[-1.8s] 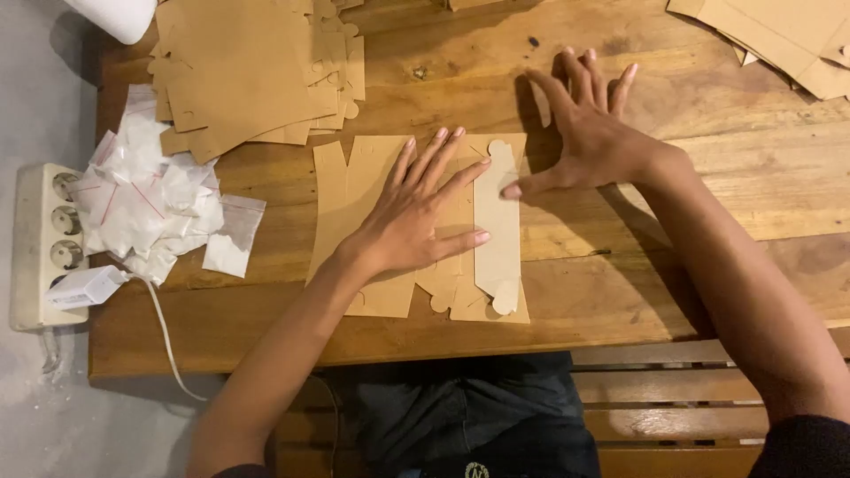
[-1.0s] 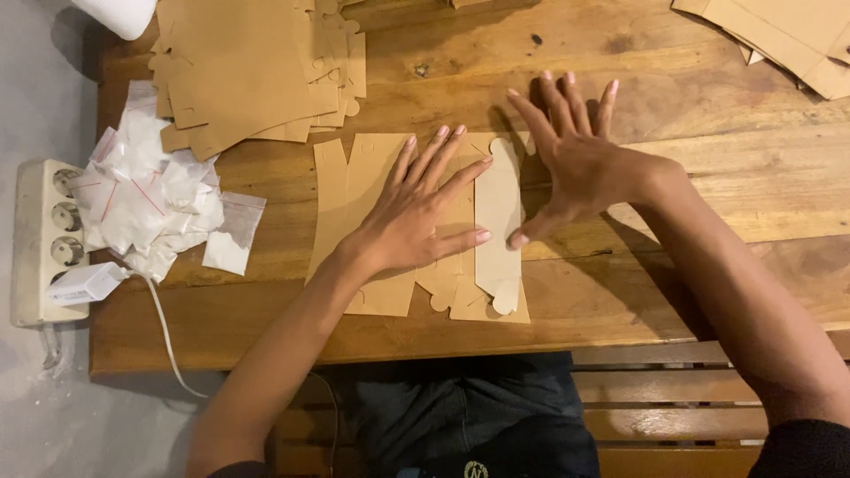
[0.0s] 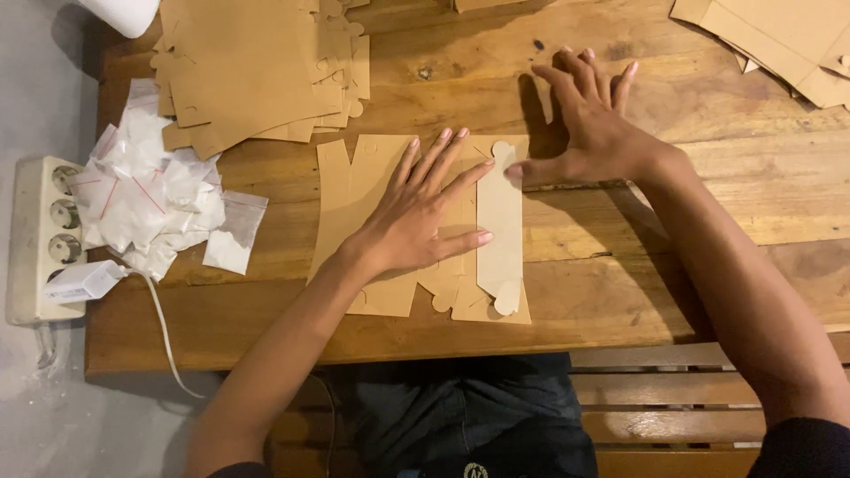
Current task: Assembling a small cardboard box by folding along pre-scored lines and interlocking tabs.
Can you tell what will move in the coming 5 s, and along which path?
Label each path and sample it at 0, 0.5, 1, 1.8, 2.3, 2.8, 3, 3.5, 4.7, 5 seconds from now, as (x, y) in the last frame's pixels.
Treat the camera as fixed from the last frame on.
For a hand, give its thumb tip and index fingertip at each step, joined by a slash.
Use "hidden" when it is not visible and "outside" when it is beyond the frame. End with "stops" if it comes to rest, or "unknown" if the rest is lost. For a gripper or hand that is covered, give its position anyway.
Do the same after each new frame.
right hand: (514, 181)/(534, 66) (517, 219)/(520, 77) (507, 279)/(479, 132) (512, 174)/(535, 71) (511, 245)/(502, 103) (503, 265)/(485, 120) (518, 214)/(530, 83) (515, 211)/(530, 77) (514, 207)/(521, 80) (514, 178)/(527, 82)

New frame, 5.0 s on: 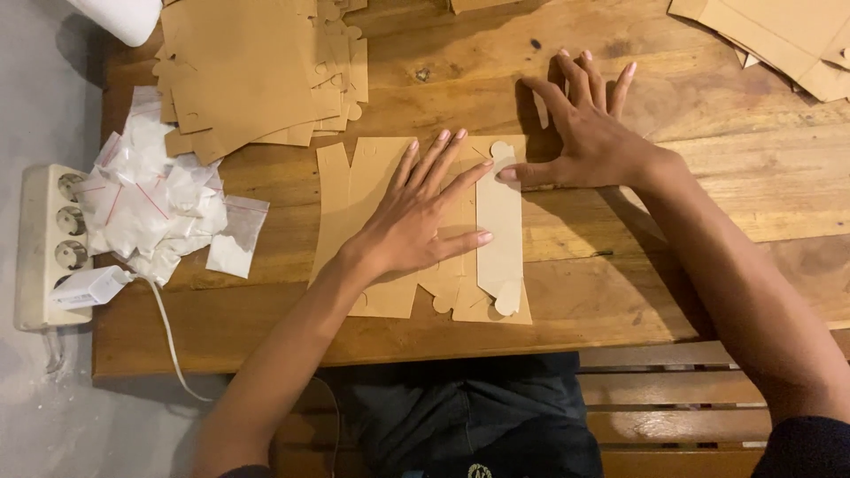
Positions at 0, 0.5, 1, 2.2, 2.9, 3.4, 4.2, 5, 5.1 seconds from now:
die-cut cardboard box blank: (430, 224) (430, 225) (430, 225) (431, 224) (434, 211) (435, 96) (420, 165) (427, 164) (428, 166)
left hand: (489, 236)/(492, 158) (488, 237)/(491, 158) (491, 237)/(492, 159) (480, 215)/(468, 138) (407, 141)/(432, 107) (229, 87)/(240, 73) (323, 166)/(334, 112) (413, 156)/(416, 115) (409, 152)/(393, 128)
right hand: (512, 178)/(524, 82) (508, 237)/(497, 98) (505, 276)/(468, 136) (513, 222)/(488, 109) (548, 187)/(552, 168) (565, 74)/(595, 70) (563, 176)/(547, 161) (526, 269)/(527, 263) (529, 265)/(522, 264)

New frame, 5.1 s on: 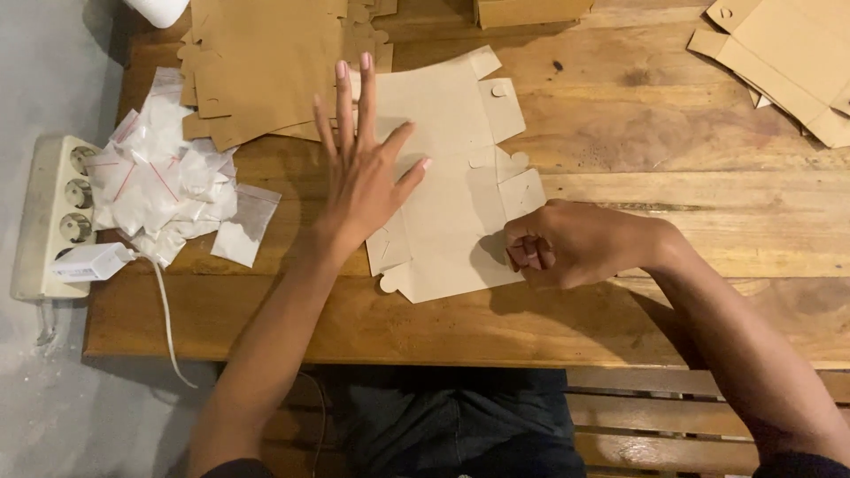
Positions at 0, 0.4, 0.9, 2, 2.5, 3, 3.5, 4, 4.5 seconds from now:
die-cut cardboard box blank: (445, 174) (455, 168) stops
left hand: (426, 158)/(413, 133) (480, 222)/(471, 156) (494, 260)/(474, 154) (500, 266)/(475, 146) stops
right hand: (536, 280)/(529, 279) (512, 287)/(509, 287) (523, 224)/(505, 200) (516, 289)/(481, 160) (508, 253)/(492, 146) (519, 291)/(496, 148) (504, 248)/(503, 133) (518, 288)/(496, 147) (502, 242)/(497, 133)

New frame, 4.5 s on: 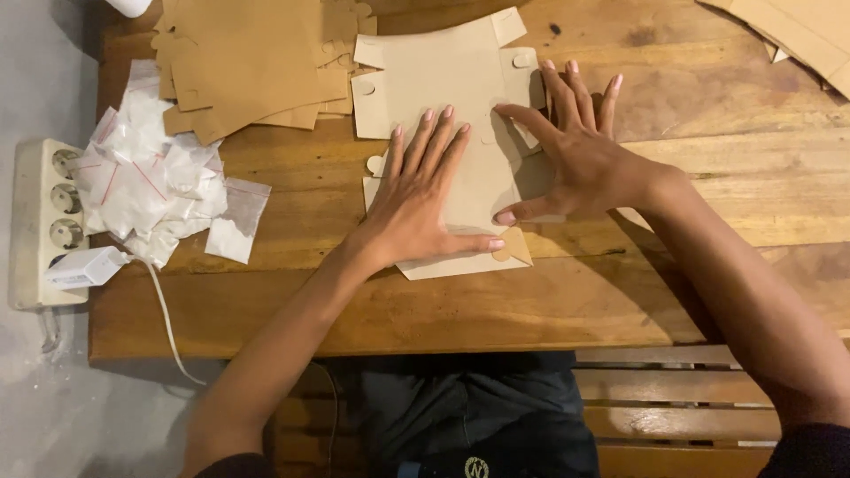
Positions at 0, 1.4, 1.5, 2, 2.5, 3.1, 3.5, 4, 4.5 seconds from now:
right hand: (500, 225)/(491, 108) (516, 255)/(486, 122) (514, 262)/(486, 121) (510, 236)/(484, 128) (515, 252)/(484, 119) (513, 235)/(486, 125) (514, 247)/(486, 116) (514, 278)/(479, 131) (511, 233)/(487, 116)

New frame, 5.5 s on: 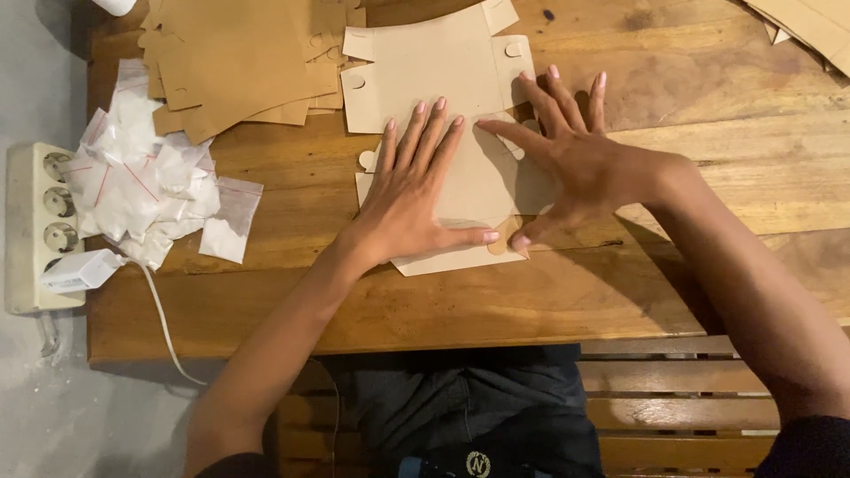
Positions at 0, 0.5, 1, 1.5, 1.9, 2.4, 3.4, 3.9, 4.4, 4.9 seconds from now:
die-cut cardboard box blank: (444, 139) (442, 140) (444, 141) (443, 138) (437, 138) (438, 139) (448, 128) (454, 129) (455, 129) (468, 132)
left hand: (496, 240)/(461, 116) (496, 240)/(458, 115) (475, 208)/(459, 116) (371, 246)/(376, 127) (393, 252)/(374, 114) (412, 254)/(381, 111) (441, 243)/(396, 108) (438, 229)/(400, 110) (442, 263)/(421, 113) (439, 257)/(406, 101)
right hand: (513, 256)/(473, 119) (510, 223)/(478, 127) (510, 251)/(431, 176) (437, 249)/(406, 209) (490, 183)/(493, 236) (518, 166)/(517, 222) (461, 191)/(420, 182) (445, 232)/(395, 181) (447, 235)/(401, 179) (445, 241)/(396, 129)

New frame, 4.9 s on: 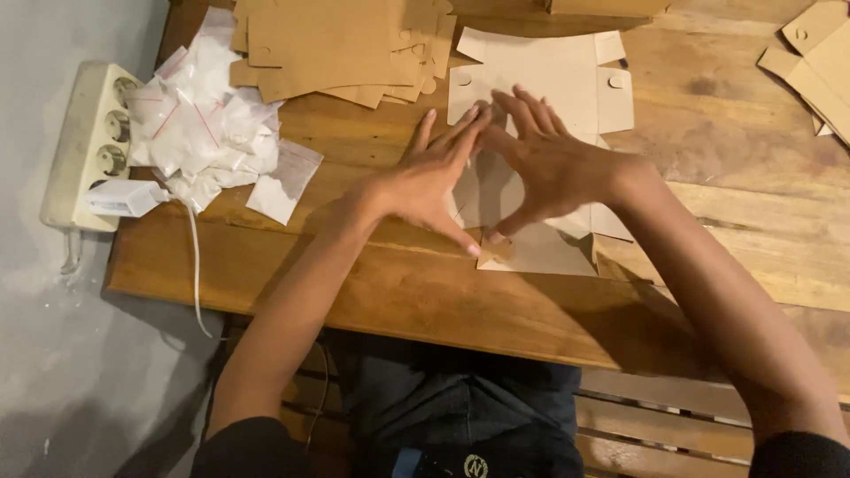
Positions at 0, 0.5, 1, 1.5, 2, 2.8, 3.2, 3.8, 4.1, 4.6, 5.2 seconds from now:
left hand: (482, 260)/(485, 109) (484, 208)/(479, 84) (483, 232)/(454, 73) (478, 222)/(457, 77) (480, 220)/(461, 70) (481, 221)/(459, 79) (481, 216)/(468, 70) (479, 222)/(465, 78) (479, 221)/(463, 82) (471, 215)/(475, 90) (466, 252)/(478, 242)
right hand: (493, 246)/(469, 132) (468, 267)/(459, 108) (470, 253)/(464, 79) (472, 236)/(470, 66) (468, 276)/(443, 109) (474, 254)/(457, 84) (464, 281)/(436, 121) (474, 236)/(473, 72) (473, 243)/(469, 77) (465, 243)/(454, 100) (611, 260)/(579, 252)

